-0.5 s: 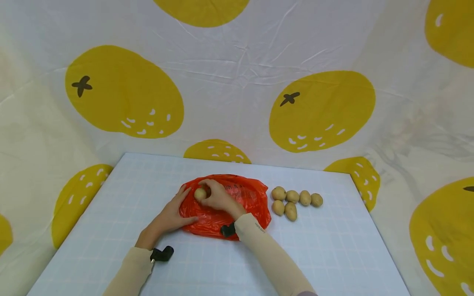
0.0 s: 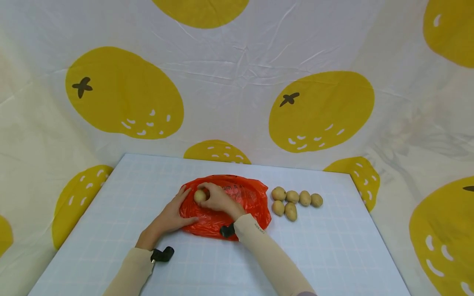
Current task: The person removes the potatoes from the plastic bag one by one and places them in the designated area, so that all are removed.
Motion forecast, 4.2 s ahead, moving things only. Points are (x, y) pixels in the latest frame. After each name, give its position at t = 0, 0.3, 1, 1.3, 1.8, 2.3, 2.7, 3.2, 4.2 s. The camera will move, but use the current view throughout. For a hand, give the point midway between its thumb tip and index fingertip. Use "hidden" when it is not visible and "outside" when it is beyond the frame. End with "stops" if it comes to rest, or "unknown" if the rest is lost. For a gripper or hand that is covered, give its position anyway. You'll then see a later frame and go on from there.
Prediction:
small yellow potato: (200, 196) (199, 196) (206, 184) (212, 177) (228, 175) (248, 174) (259, 177) (274, 179) (293, 191)
right hand: (196, 197) (195, 196) (202, 183) (209, 178) (224, 176) (245, 175) (258, 179) (273, 180) (291, 192)

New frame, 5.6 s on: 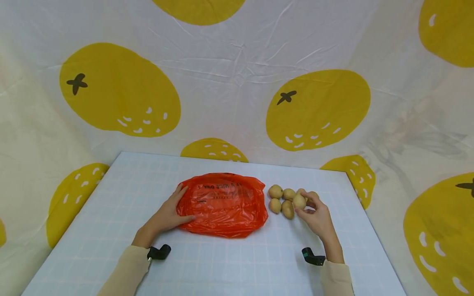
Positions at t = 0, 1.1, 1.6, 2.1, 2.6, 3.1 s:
small yellow potato: (299, 201) (302, 211) stops
right hand: (299, 203) (302, 211) stops

